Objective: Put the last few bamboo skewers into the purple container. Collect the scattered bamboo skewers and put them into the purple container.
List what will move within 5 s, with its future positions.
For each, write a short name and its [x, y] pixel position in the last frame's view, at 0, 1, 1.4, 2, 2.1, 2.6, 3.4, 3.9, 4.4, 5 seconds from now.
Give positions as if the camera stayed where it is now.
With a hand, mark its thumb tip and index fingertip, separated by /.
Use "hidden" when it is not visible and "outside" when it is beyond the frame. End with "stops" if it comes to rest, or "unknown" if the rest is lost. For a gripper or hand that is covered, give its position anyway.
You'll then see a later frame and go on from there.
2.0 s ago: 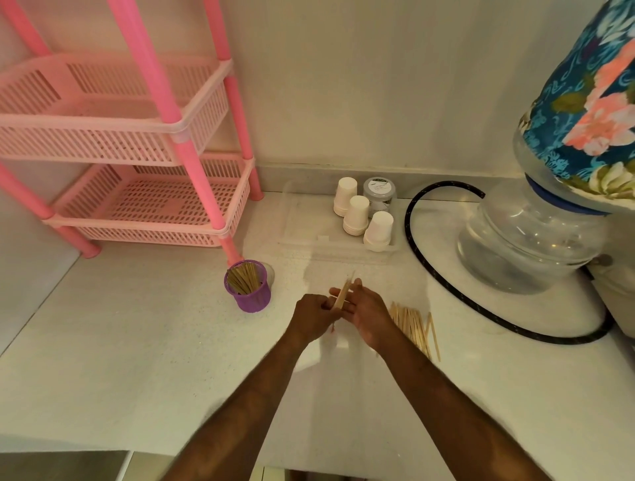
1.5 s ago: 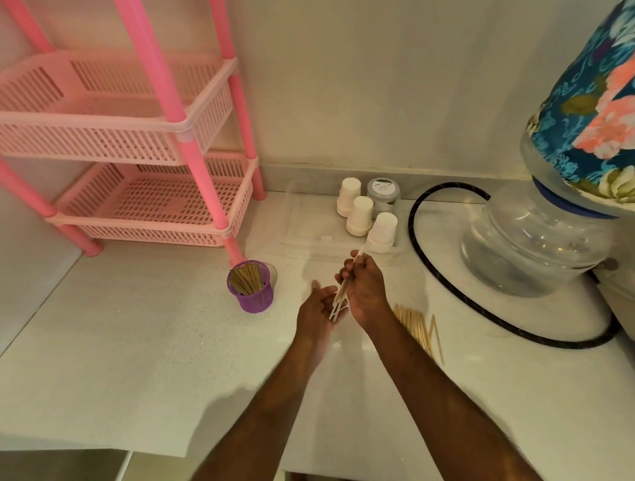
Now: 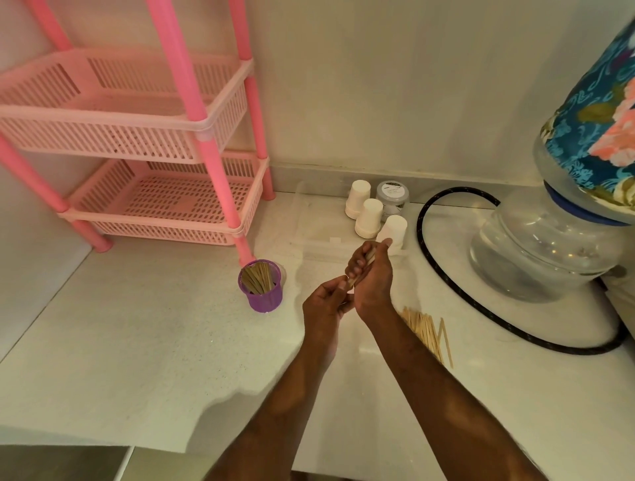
bunch of bamboo skewers: [360, 270] [276, 257] [260, 275] hidden hidden hidden hidden hidden hidden hidden
bunch of bamboo skewers: [425, 332] [425, 332] [425, 332] [425, 332] [425, 332] [425, 332] [422, 339] [449, 340] stops
left hand: [344, 284]/[350, 281] [284, 278]/[243, 264] [281, 287]/[250, 269] [277, 289]/[247, 268] [275, 280]/[249, 262] [314, 278]/[300, 252] [401, 330]/[380, 320] [402, 337]/[394, 330] [392, 330]/[391, 326] [401, 320]/[386, 328]
right hand: [384, 237]/[361, 254] [284, 237]/[278, 236] [262, 272]/[261, 266] [258, 283]/[258, 257] [264, 278]/[266, 247] [335, 280]/[349, 253] [429, 339]/[429, 308] [426, 335]/[425, 326] [425, 315]/[419, 309] [402, 305]/[398, 309]

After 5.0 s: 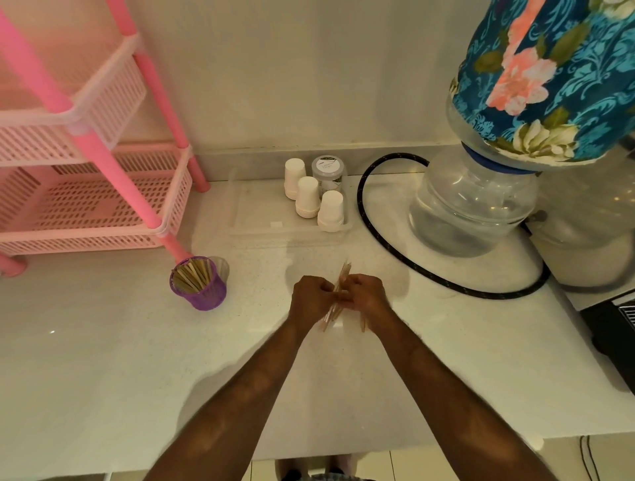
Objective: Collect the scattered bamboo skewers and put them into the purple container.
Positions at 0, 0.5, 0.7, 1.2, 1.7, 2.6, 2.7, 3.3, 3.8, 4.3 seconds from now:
bunch of bamboo skewers: [338, 294] [327, 276] [313, 274] [304, 274] [303, 281] [284, 257] [280, 255] [245, 259] [201, 266] [184, 280]
left hand: [342, 295]/[328, 306] [304, 276]/[313, 276] [281, 278]/[307, 269] [275, 275]/[303, 262] [280, 275]/[302, 268] [272, 276]/[273, 270] [265, 277]/[265, 272] [222, 268]/[219, 261] [208, 278]/[186, 257] [204, 288]/[180, 265]
right hand: [343, 280]/[339, 285] [329, 260]/[327, 262] [313, 264]/[312, 261] [307, 243]/[291, 254] [312, 238]/[299, 260] [296, 237]/[287, 236] [291, 240]/[285, 234] [265, 251]/[264, 246] [211, 247]/[207, 245] [180, 284]/[183, 270]

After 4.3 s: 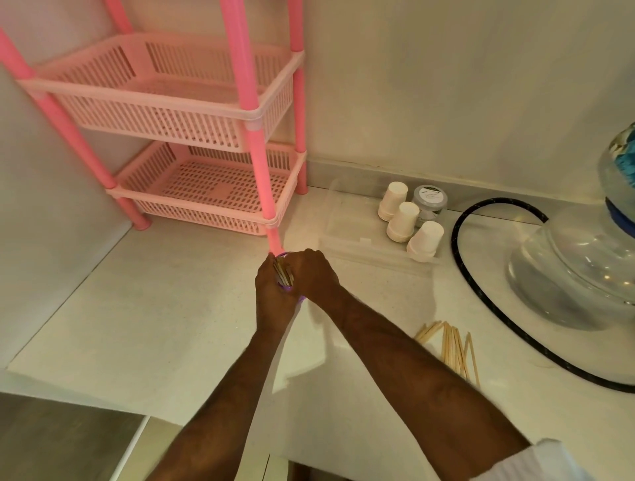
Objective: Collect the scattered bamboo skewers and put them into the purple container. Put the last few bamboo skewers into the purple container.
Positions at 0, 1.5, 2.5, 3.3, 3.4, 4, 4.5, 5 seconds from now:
bunch of bamboo skewers: [452, 349] [452, 349] [520, 362] [492, 352] [490, 352] [484, 348] [482, 338] [484, 320]
left hand: [301, 286]/[288, 259] [381, 312]/[360, 271] [441, 349]/[423, 340] [411, 337]/[415, 335] [411, 337]/[415, 335] [409, 334]/[414, 332] [404, 322]/[405, 325] [402, 315]/[406, 318]
right hand: [281, 276]/[284, 264] [416, 311]/[425, 289] [453, 354]/[455, 339] [444, 344]/[431, 339] [445, 344]/[432, 339] [441, 342]/[428, 336] [426, 327]/[421, 312] [421, 298]/[413, 295]

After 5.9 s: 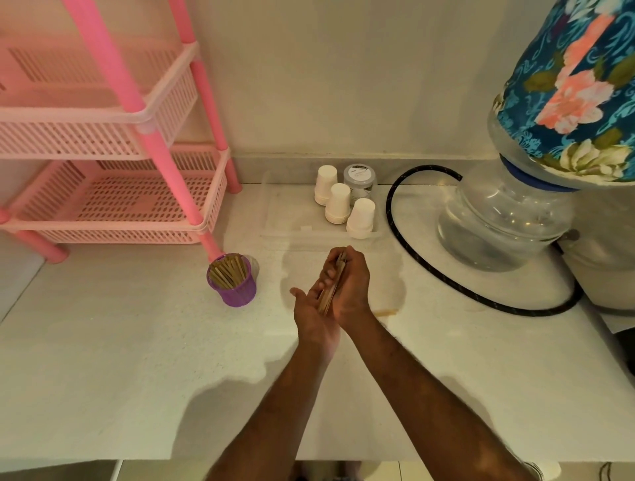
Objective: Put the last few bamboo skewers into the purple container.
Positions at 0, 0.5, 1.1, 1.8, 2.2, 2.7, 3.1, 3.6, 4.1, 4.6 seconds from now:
bunch of bamboo skewers: [332, 284] [326, 286] [332, 279] [321, 279] [328, 273] [289, 257] [262, 250] [230, 267] [220, 276] [220, 276]
left hand: [297, 288]/[332, 277] [307, 287]/[331, 276] [318, 282]/[333, 281] [277, 276]/[311, 272] [321, 283]/[321, 277] [277, 281]/[282, 275] [250, 274]/[248, 270] [247, 281]/[220, 268] [238, 289]/[222, 264] [244, 282]/[224, 269]
right hand: [343, 248]/[327, 261] [327, 252]/[315, 258] [337, 252]/[329, 255] [331, 248]/[323, 254] [350, 238]/[343, 249] [297, 231]/[285, 234] [264, 234]/[259, 231] [233, 248]/[227, 248] [222, 285]/[221, 266] [231, 286]/[221, 257]

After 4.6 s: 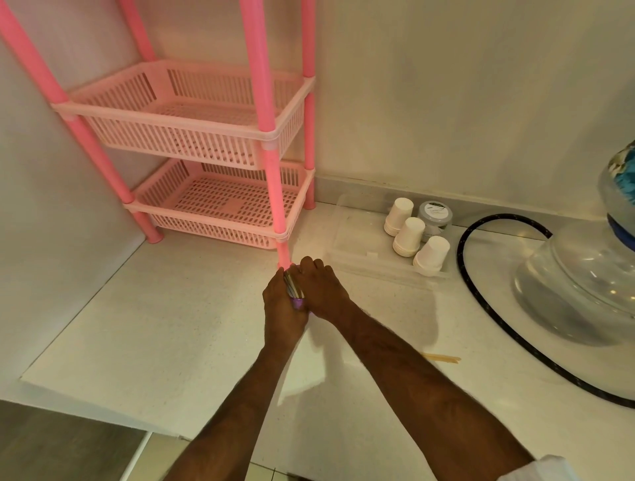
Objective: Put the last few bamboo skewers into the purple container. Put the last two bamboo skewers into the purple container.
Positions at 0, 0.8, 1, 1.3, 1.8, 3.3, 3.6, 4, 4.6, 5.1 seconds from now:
purple container: [295, 292] [298, 290] [298, 290] [298, 290] [298, 290] [298, 290] [298, 290] [302, 286] [299, 287] [326, 287]
pair of bamboo skewers: [440, 358] [440, 358] [440, 358] [440, 358] [459, 365] [435, 303] [387, 276] [326, 255] [317, 262] hidden
left hand: [314, 295]/[298, 278] [347, 303]/[344, 271] [364, 314]/[362, 280] [393, 340]/[393, 308] [404, 353]/[405, 354] [390, 294]/[392, 286] [343, 277]/[333, 262] [326, 295]/[280, 270] [320, 294]/[290, 276] [350, 299]/[320, 272]
right hand: [299, 296]/[296, 266] [352, 290]/[357, 263] [388, 312]/[393, 285] [431, 355]/[435, 330] [445, 366]/[436, 364] [397, 300]/[393, 296] [365, 266]/[367, 261] [318, 255]/[320, 251] [308, 266]/[308, 259] [370, 275]/[364, 266]

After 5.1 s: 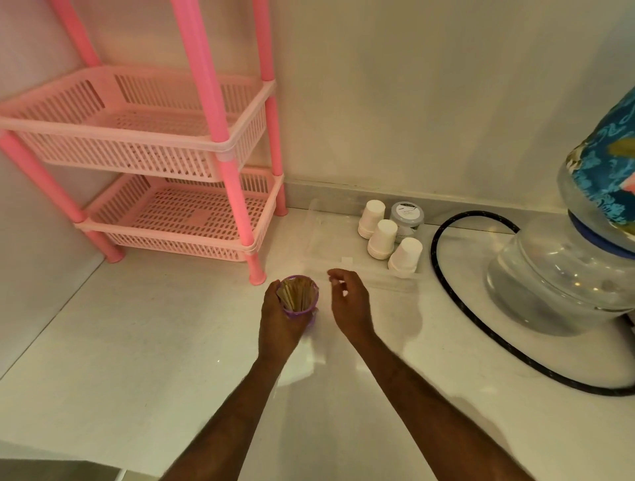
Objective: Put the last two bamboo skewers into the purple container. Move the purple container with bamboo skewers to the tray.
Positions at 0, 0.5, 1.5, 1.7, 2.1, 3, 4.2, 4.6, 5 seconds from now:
purple container: [298, 299] [365, 303] [364, 309] [362, 305] [361, 283] [364, 297] [365, 297] [362, 293] [359, 289]
left hand: [322, 311]/[290, 284] [385, 318]/[357, 285] [394, 313]/[373, 278] [383, 308]/[366, 276] [384, 297]/[365, 267] [381, 308]/[356, 280] [387, 309]/[367, 285] [374, 299]/[359, 274] [381, 302]/[362, 275]
right hand: [341, 284]/[335, 274] [421, 313]/[416, 301] [360, 261]/[357, 257] [359, 259]/[359, 257] [376, 239]/[372, 232] [412, 257]/[403, 253] [384, 259]/[378, 252] [347, 254]/[345, 249] [371, 236]/[364, 235]

